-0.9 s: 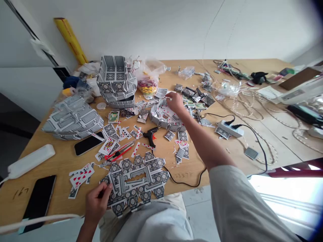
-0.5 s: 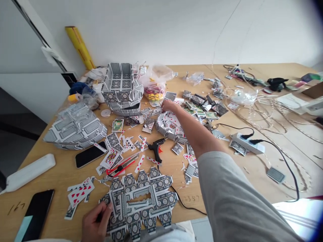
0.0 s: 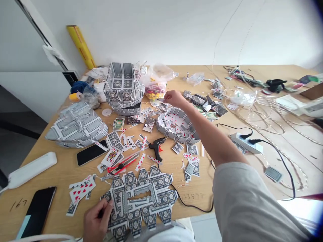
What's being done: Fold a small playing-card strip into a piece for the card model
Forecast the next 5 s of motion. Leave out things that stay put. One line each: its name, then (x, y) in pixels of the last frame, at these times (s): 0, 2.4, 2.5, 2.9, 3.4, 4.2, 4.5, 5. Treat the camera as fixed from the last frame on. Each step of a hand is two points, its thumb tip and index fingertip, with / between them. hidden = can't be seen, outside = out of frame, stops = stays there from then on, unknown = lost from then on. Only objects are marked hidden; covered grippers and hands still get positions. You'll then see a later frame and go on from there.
small playing-card strip: hidden hidden (174, 113) (155, 153) (145, 154) (136, 146) (135, 148) (137, 156)
left hand: (111, 201)/(104, 219) (114, 200)/(106, 216) (114, 202)/(105, 218) (116, 185)/(115, 171) (133, 161)/(134, 152) (121, 144)/(122, 152) (125, 146)/(126, 153) (130, 155)/(136, 150)
right hand: (164, 103)/(163, 101) (168, 99)/(169, 100) (167, 106)/(170, 107) (150, 161)/(153, 154) (145, 158)/(150, 142) (138, 146)/(138, 154) (140, 149)/(141, 146) (144, 157)/(142, 153)

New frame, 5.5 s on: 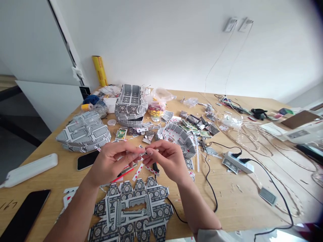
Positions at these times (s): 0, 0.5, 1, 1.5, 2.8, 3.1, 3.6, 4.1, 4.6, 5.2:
left hand: (137, 154)/(143, 153) (139, 149)/(142, 146) (141, 149)/(142, 152) (142, 149)/(142, 153) (144, 148)/(142, 155) (144, 149)/(143, 154) (144, 148)/(142, 157) (145, 150)/(143, 157) (142, 147)/(140, 156) (142, 146)/(140, 154)
right hand: (147, 151)/(147, 151) (146, 150)/(147, 149) (146, 148)/(146, 149) (148, 146)/(148, 150) (145, 144)/(146, 151) (143, 146)/(145, 152) (144, 146)/(148, 153) (146, 145)/(149, 154) (148, 143)/(149, 152) (145, 143)/(148, 153)

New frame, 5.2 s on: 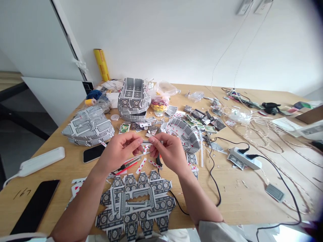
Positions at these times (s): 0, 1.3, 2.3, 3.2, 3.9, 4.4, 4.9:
left hand: (145, 140)/(142, 148) (145, 142)/(144, 145) (141, 141)/(141, 143) (140, 137)/(140, 137) (139, 139)/(144, 141) (143, 140)/(143, 136) (143, 140)/(141, 143)
right hand: (148, 137)/(151, 147) (147, 144)/(145, 148) (147, 146)/(146, 148) (150, 141)/(150, 135) (154, 144)/(152, 142) (150, 143)/(150, 137) (149, 142)/(148, 144)

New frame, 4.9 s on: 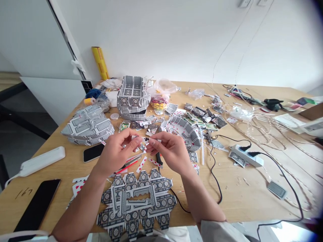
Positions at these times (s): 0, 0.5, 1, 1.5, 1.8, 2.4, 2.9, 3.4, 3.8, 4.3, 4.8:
small playing-card strip: (145, 139) (144, 142) (145, 140) (146, 141) (144, 141) (147, 142) (146, 146) (147, 139) (147, 140) (147, 142) (147, 143)
right hand: (148, 141)/(148, 143) (144, 143)/(146, 146) (147, 139)/(147, 146) (148, 139)/(149, 150) (149, 138)/(150, 149) (149, 144)/(140, 143) (149, 146)/(145, 153) (150, 142)/(152, 142) (151, 138)/(150, 142) (148, 142)/(149, 142) (148, 144)/(147, 147)

